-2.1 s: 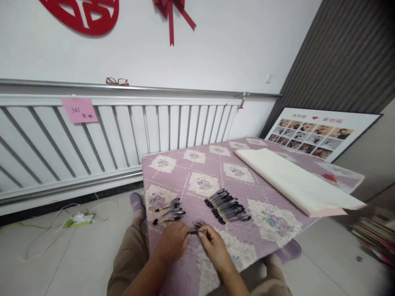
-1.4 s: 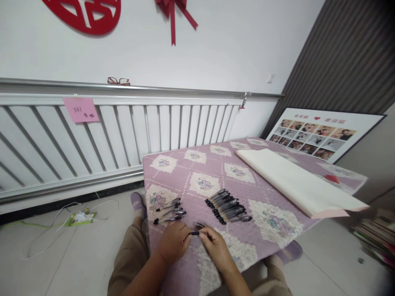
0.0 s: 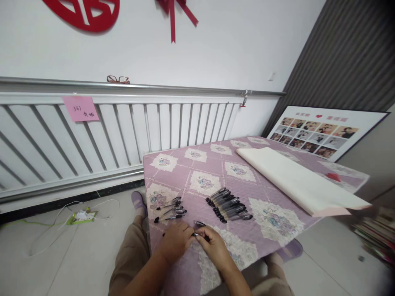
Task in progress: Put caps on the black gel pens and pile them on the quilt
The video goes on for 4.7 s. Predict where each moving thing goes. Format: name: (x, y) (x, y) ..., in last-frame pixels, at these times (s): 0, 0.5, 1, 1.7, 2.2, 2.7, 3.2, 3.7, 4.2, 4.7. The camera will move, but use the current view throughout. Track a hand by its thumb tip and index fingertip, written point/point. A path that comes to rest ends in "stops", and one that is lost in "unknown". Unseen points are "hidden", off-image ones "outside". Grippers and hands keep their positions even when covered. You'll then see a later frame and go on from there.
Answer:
black gel pen: (194, 234) (191, 231) (191, 230) (161, 236) (162, 236) (184, 231) (181, 221) (178, 215) (178, 217) (171, 218)
clear pen cap with black clip: (199, 223) (199, 223) (199, 223) (201, 225) (199, 225) (194, 224) (190, 215) (178, 210) (182, 212) hidden
left hand: (193, 238)/(192, 235) (188, 235)/(188, 236) (188, 233)/(188, 234) (189, 233)/(188, 234) (189, 232)/(188, 232) (178, 233)/(180, 232) (175, 222)/(176, 223) (173, 219)/(174, 219) (174, 220)/(174, 223) (177, 224)/(176, 229)
right hand: (198, 235)/(195, 234) (204, 228)/(204, 229) (202, 229)/(201, 228) (205, 228)/(203, 222) (200, 227)/(199, 219) (198, 226)/(194, 222) (192, 217)/(188, 215) (182, 215)/(176, 209) (217, 228)/(213, 226) (240, 224)/(237, 217)

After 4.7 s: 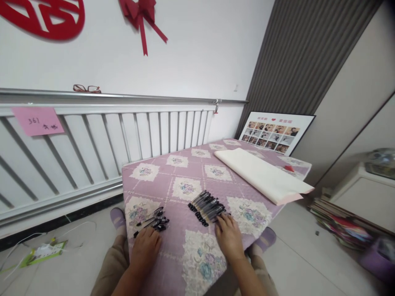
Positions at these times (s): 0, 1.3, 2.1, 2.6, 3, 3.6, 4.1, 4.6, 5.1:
black gel pen: (217, 220) (173, 241) stops
clear pen cap with black clip: hidden hidden (183, 236) (183, 237) (183, 237) (192, 232) hidden hidden hidden
left hand: (158, 236)/(158, 242) (168, 244)/(172, 239) (171, 244)/(174, 243) (173, 245)/(176, 240) (171, 245)/(173, 244) (168, 243)/(173, 239) (167, 243)/(172, 238) (169, 244)/(174, 241) (169, 243)/(174, 241)
right hand: (219, 224)/(216, 217) (180, 233)/(178, 231) (181, 234)/(179, 235) (181, 234)/(181, 237) (179, 236)/(179, 239) (190, 228)/(189, 231) (185, 232)/(184, 224) (180, 235)/(183, 248) (179, 238)/(179, 243)

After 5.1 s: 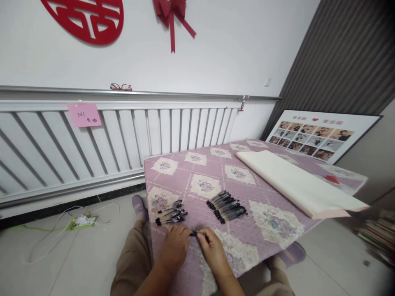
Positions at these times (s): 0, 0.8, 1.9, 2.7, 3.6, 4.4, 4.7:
black gel pen: (192, 234) (192, 234) (192, 234) (188, 230) (192, 238) (168, 228) (165, 227)
left hand: (188, 235)/(193, 235) (187, 235)/(192, 234) (187, 235)/(192, 234) (184, 232)/(188, 230) (192, 239)/(197, 228) (193, 223)/(192, 223) (190, 218)/(190, 218)
right hand: (199, 232)/(198, 238) (199, 235)/(198, 232) (198, 234)/(198, 234) (204, 229)/(200, 225) (206, 228)/(204, 223) (207, 229)/(204, 228) (206, 229)/(203, 228)

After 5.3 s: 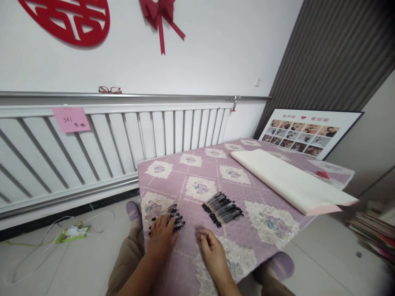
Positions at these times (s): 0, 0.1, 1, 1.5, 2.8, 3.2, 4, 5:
black gel pen: (230, 219) (230, 219) (230, 219) (232, 222) (205, 243) (201, 246) stops
left hand: (172, 230)/(176, 217) (171, 231)/(172, 215) (171, 228)/(169, 210) (201, 251)/(205, 234) (199, 245)/(203, 243) (196, 248)/(198, 249) (199, 249)/(202, 248) (195, 248)/(196, 252)
right hand: (201, 234)/(197, 234) (201, 235)/(197, 234) (201, 235)/(197, 234) (245, 222)/(241, 217) (213, 242)/(211, 239) (206, 245)/(205, 248) (206, 244)/(204, 246) (205, 251)/(205, 250)

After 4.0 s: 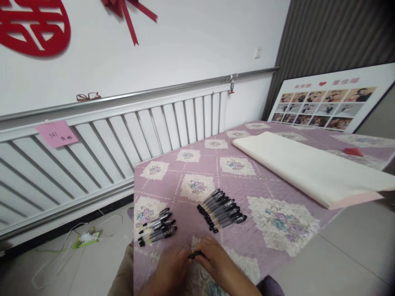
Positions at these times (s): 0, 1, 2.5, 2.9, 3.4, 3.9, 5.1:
black gel pen: (192, 256) (193, 258) (196, 260) (196, 260) (194, 260) (180, 249) (184, 255)
clear pen cap with black clip: hidden hidden (204, 263) (204, 257) (203, 250) (203, 244) hidden
left hand: (190, 260)/(194, 257) (186, 258)/(189, 262) (190, 258)/(194, 255) (192, 265)/(195, 260) (191, 262)/(198, 260) (175, 253)/(184, 251) (182, 258)/(187, 255)
right hand: (194, 256)/(193, 258) (196, 263)/(197, 261) (195, 267)/(194, 261) (196, 264)/(193, 269) (199, 266)/(195, 259) (203, 247)/(200, 244) (191, 249)/(195, 257)

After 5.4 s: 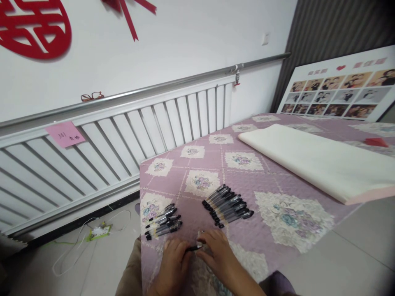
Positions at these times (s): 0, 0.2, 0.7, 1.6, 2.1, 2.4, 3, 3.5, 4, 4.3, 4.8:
clear pen cap with black clip: hidden hidden hidden hidden hidden hidden (208, 236) (204, 236) (204, 236) (204, 237) (201, 242)
left hand: (189, 251)/(192, 250) (189, 251)/(192, 251) (189, 252)/(193, 250) (189, 251)/(193, 252) (189, 252)/(193, 251) (189, 252)/(193, 250) (190, 252)/(194, 250) (190, 253)/(194, 253) (194, 249)/(198, 248) (193, 249)/(197, 246) (191, 251)/(196, 241)
right hand: (198, 248)/(198, 244) (199, 246)/(202, 249) (198, 248)/(200, 247) (200, 249)/(201, 250) (200, 246)/(202, 251) (200, 251)/(198, 243) (215, 234)/(214, 235) (209, 237)/(206, 231) (212, 241)/(209, 240) (214, 250)/(210, 241) (210, 244)/(204, 242)

